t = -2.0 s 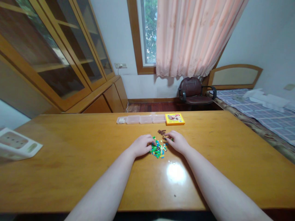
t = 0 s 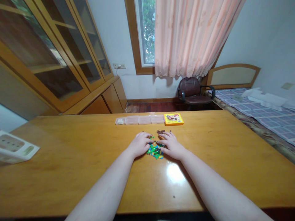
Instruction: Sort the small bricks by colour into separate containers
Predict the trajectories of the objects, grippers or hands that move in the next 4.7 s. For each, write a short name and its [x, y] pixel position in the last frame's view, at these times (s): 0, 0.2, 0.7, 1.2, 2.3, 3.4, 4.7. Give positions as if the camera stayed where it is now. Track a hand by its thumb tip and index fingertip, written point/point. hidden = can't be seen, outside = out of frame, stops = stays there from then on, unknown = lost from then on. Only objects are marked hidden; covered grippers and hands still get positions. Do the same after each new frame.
left hand: [149, 145]/[155, 143] [149, 145]/[156, 141] [151, 144]/[156, 139] [153, 147]/[159, 143] [152, 152]/[159, 150] [152, 150]/[159, 147] [151, 149]/[158, 150]
right hand: [159, 149]/[157, 144] [160, 146]/[158, 141] [164, 140]/[162, 139] [163, 144]/[159, 139] [164, 145]/[161, 146] [163, 144]/[159, 142] [163, 149]/[158, 148]

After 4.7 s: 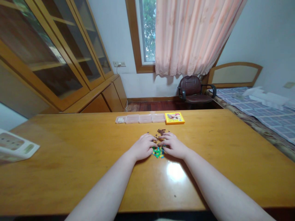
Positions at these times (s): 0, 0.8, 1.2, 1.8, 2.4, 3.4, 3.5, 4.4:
left hand: [152, 148]/[158, 149] [150, 144]/[155, 143] [150, 145]/[156, 141] [150, 144]/[155, 140] [154, 144]/[158, 137] [154, 150]/[162, 151] [153, 150]/[161, 150] [155, 151]/[163, 149]
right hand: [164, 148]/[158, 147] [165, 145]/[160, 145] [162, 148]/[158, 145] [163, 144]/[160, 141] [161, 145]/[158, 136] [164, 141]/[165, 145] [166, 139]/[167, 144] [165, 144]/[170, 150]

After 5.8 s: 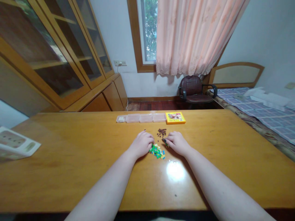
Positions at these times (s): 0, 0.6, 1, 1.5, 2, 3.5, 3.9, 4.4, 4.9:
left hand: [151, 143]/[155, 145] [150, 153]/[154, 157] [150, 152]/[157, 151] [150, 151]/[159, 149] [151, 153]/[158, 151] [148, 148]/[151, 147] [150, 163]/[148, 155] [154, 167]/[151, 152] [157, 170]/[157, 154]
right hand: [165, 140]/[165, 143] [168, 137]/[169, 144] [162, 146]/[163, 150] [163, 146]/[159, 145] [163, 146]/[160, 146] [162, 148]/[157, 144] [163, 144]/[161, 146] [163, 144]/[161, 145] [162, 150]/[159, 149]

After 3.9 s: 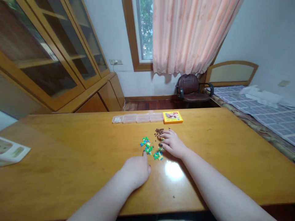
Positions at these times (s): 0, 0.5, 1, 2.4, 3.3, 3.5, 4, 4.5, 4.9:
pile of small green, blue and yellow bricks: [153, 149] [153, 150] [153, 149] [156, 152] [159, 153] [156, 151] stops
left hand: [147, 165]/[145, 156] [152, 168]/[149, 153] [155, 172]/[154, 155] [150, 152]/[153, 142] [153, 147]/[157, 140] [154, 145]/[156, 137] [157, 144]/[159, 135] [143, 130]/[147, 130] [145, 129]/[147, 129]
right hand: [161, 145]/[159, 146] [161, 145]/[159, 145] [160, 151]/[156, 150] [160, 148]/[156, 144] [162, 141]/[165, 147] [169, 132]/[167, 137] [163, 137]/[161, 141] [168, 134]/[164, 134] [166, 134]/[162, 134]

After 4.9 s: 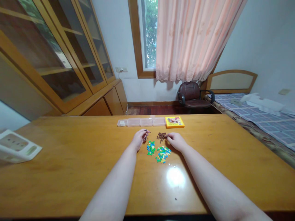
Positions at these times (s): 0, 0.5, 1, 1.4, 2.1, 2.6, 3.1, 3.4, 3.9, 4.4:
pile of small brown bricks: [161, 137] [161, 137] [161, 137] [161, 135] hidden hidden [165, 132] [169, 133] [171, 131] hidden
right hand: [168, 138]/[164, 138] [168, 138]/[169, 143] [165, 140]/[162, 142] [159, 149]/[156, 140] [158, 143]/[156, 133] unknown

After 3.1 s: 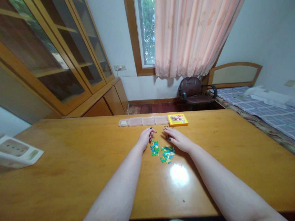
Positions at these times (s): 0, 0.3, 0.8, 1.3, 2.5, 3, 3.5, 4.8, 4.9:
pile of small brown bricks: [169, 130] [172, 131] [175, 129] hidden [180, 130] [178, 129] hidden [181, 129] [181, 129]
pile of small green, blue and yellow bricks: [163, 152] [163, 152] [163, 152] [163, 152] [163, 152] [165, 153] [158, 147] [157, 140] [157, 139]
left hand: [153, 129]/[155, 132] [153, 129]/[155, 132] [153, 128]/[155, 133] [153, 129]/[155, 132] [156, 133]/[158, 136] [160, 140]/[161, 136] [181, 163]/[178, 147] [154, 131]/[156, 125] [153, 131]/[156, 125]
right hand: [167, 140]/[163, 132] [163, 146]/[161, 135] [165, 140]/[167, 131] [176, 128]/[175, 137] [193, 119]/[188, 127] [186, 122]/[182, 131] [179, 126]/[176, 134] [166, 131]/[163, 132] [167, 133]/[162, 132]

